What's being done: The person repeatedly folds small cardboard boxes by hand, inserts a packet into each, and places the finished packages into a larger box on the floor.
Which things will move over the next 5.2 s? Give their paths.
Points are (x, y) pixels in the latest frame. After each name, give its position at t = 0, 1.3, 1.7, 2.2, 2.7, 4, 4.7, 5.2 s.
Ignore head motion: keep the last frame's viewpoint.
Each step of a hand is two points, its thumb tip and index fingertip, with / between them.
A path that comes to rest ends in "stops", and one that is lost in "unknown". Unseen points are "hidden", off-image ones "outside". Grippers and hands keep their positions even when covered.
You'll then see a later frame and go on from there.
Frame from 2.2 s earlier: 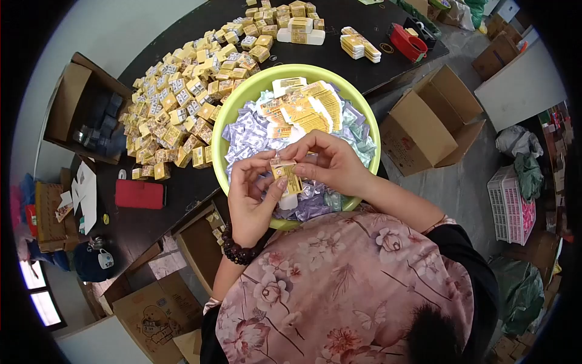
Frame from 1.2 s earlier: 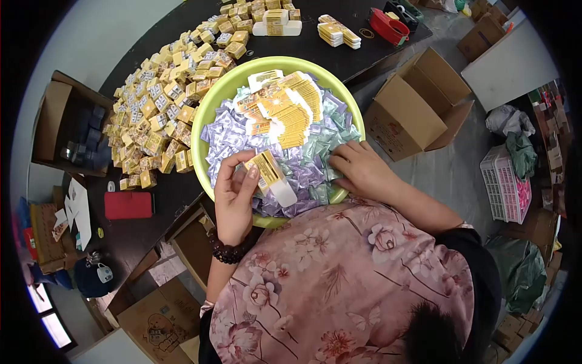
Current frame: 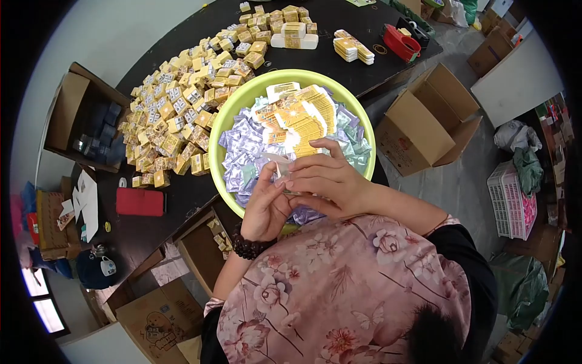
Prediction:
small yellow cardboard box: (283, 175) (293, 180) (240, 214) hidden hidden hidden hidden hidden
small yellow cardboard box: hidden hidden hidden hidden (294, 161) (294, 187) stops
left hand: (276, 177)/(286, 165) (291, 184)/(284, 154) (243, 218)/(241, 195) (241, 201)/(238, 192) (282, 161)/(295, 151) (295, 194)/(287, 172) (294, 191)/(273, 162) (295, 194)/(276, 163)
right hand: (303, 193)/(291, 187) (305, 178)/(298, 162) (293, 138)/(286, 112) (296, 127)/(292, 99) (309, 145)/(300, 139) (301, 184)/(299, 176) (302, 177)/(297, 170) (302, 167)/(298, 165)

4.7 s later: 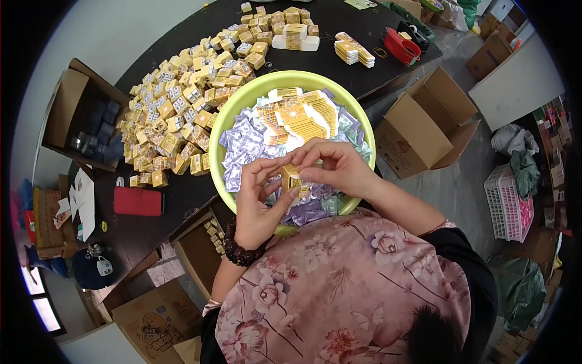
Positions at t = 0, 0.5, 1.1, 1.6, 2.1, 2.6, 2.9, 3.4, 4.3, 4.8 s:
small yellow cardboard box: (294, 181) (296, 184) (241, 166) (266, 165) (266, 171) (283, 176) (292, 178) (290, 180) (192, 224) hidden
large stack of flat yellow box blanks: (299, 118) (299, 118) (299, 118) (299, 118) (299, 118) (299, 118) (299, 118) (299, 118) (294, 122) (285, 112)
left hand: (297, 192)/(276, 163) (297, 195)/(279, 164) (233, 168)/(231, 155) (265, 169)/(256, 150) (274, 177)/(259, 159) (281, 182)/(286, 162) (280, 179)/(284, 153) (285, 182)/(280, 154) (183, 222)/(184, 211) (218, 206)/(216, 189)
right hand: (305, 178)/(300, 171) (304, 168)/(301, 166) (312, 182)/(303, 168) (297, 161)/(296, 151) (299, 175)/(293, 163) (296, 199)/(293, 190) (296, 184)/(302, 171) (295, 174)/(290, 164) (306, 151)/(285, 107) (294, 116)/(292, 91)

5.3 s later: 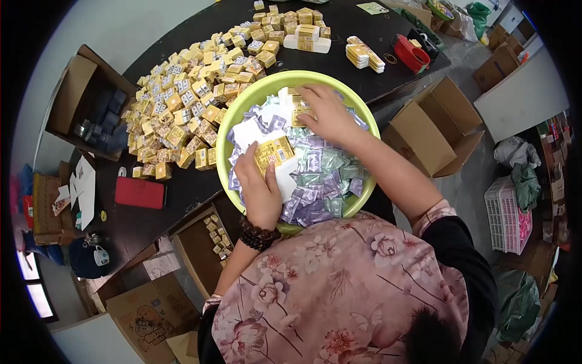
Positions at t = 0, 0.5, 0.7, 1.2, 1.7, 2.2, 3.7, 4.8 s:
small yellow cardboard box: hidden hidden hidden hidden (302, 125) (294, 138) (307, 183) (279, 160)
large stack of flat yellow box blanks: (272, 153) (277, 159) (272, 155) (259, 134) (297, 124) (305, 121) stops
small stack of flat yellow box blanks: (297, 107) (294, 116) (295, 113) (296, 71) hidden hidden hidden hidden
left hand: (271, 166)/(247, 145) (280, 170)/(267, 154) (273, 162)/(263, 150) (261, 144)/(247, 127) (299, 124)/(271, 102) (280, 141)/(268, 123) (308, 186)/(295, 156) (274, 161)/(275, 148)
right hand: (302, 115)/(300, 87) (303, 130)/(283, 98) (299, 126)/(284, 96) (299, 65)/(300, 55) (311, 118)/(320, 111) (316, 137)/(301, 130) (316, 173)/(311, 166) (363, 120)/(363, 110)

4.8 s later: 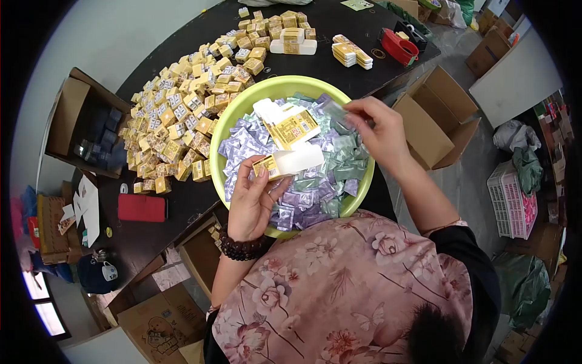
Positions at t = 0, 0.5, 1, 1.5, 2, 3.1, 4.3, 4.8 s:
small yellow cardboard box: (269, 168) (274, 174) (293, 182) (292, 185) (227, 215) hidden hidden hidden
small yellow cardboard box: hidden hidden hidden hidden (294, 127) (283, 173) (281, 187) (289, 198)
small green sachet packet: (337, 113) (287, 169) (294, 184) hidden hidden hidden hidden hidden
left hand: (264, 170)/(264, 156) (268, 176)/(269, 162) (286, 184)/(294, 168) (282, 184)/(285, 162) (226, 221)/(224, 197) (285, 184)/(260, 148) (286, 196)/(269, 172) (291, 210)/(279, 183)
right hand: (350, 120)/(348, 111) (315, 178)/(298, 175) (303, 199)/(300, 188) (298, 185)/(295, 172) (301, 140)/(304, 112) (293, 185)/(288, 153) (291, 190)/(283, 156) (302, 197)/(287, 179)

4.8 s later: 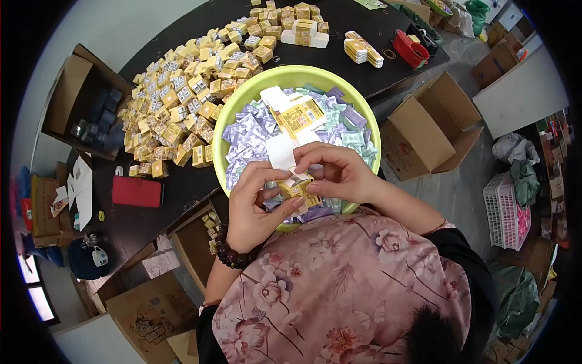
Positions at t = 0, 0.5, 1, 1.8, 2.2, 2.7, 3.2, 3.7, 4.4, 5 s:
small yellow cardboard box: (298, 188) (299, 166) (272, 163) (270, 158) (267, 158) (291, 163) (300, 176) (302, 179) (284, 165) (282, 156)
small purple sachet packet: hidden hidden hidden hidden hidden hidden hidden hidden (354, 116) (300, 152)
left hand: (299, 201)/(289, 172) (267, 189)/(272, 184) (263, 164)/(272, 147) (270, 163)/(275, 143) (274, 163)/(269, 148) (270, 164)/(286, 154) (296, 192)/(281, 158) (298, 188)/(287, 158) (273, 165)/(271, 150) (283, 162)/(276, 143)
right hand: (310, 189)/(298, 169) (317, 180)/(311, 153) (298, 177)/(292, 155) (290, 173)/(282, 153) (292, 172)/(279, 159) (300, 184)/(292, 151) (306, 179)/(302, 157) (305, 167)/(301, 160) (356, 117)/(359, 112) (315, 160)/(311, 154)

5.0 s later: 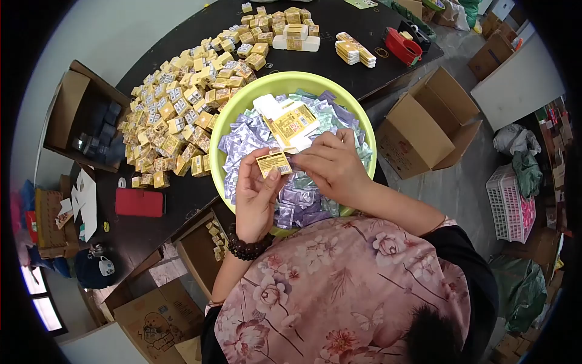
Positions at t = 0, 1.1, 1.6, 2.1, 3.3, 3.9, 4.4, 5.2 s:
small yellow cardboard box: (274, 164) (292, 179) (287, 183) hidden hidden hidden hidden hidden
small yellow cardboard box: hidden hidden hidden (296, 121) (295, 202) (296, 193) (297, 195) (270, 184)
left hand: (274, 170)/(267, 151) (285, 184)/(285, 153) (285, 186)/(283, 156) (192, 246)/(178, 238) (290, 206)/(286, 180) (296, 198)/(273, 171) (296, 198)/(277, 172) (262, 189)/(270, 168)
right hand: (306, 166)/(301, 161) (300, 185)/(302, 176) (303, 186)/(293, 180) (304, 115)/(311, 106) (305, 206)/(292, 193) (304, 194)/(301, 180) (306, 191)/(297, 186) (349, 152)/(344, 139)

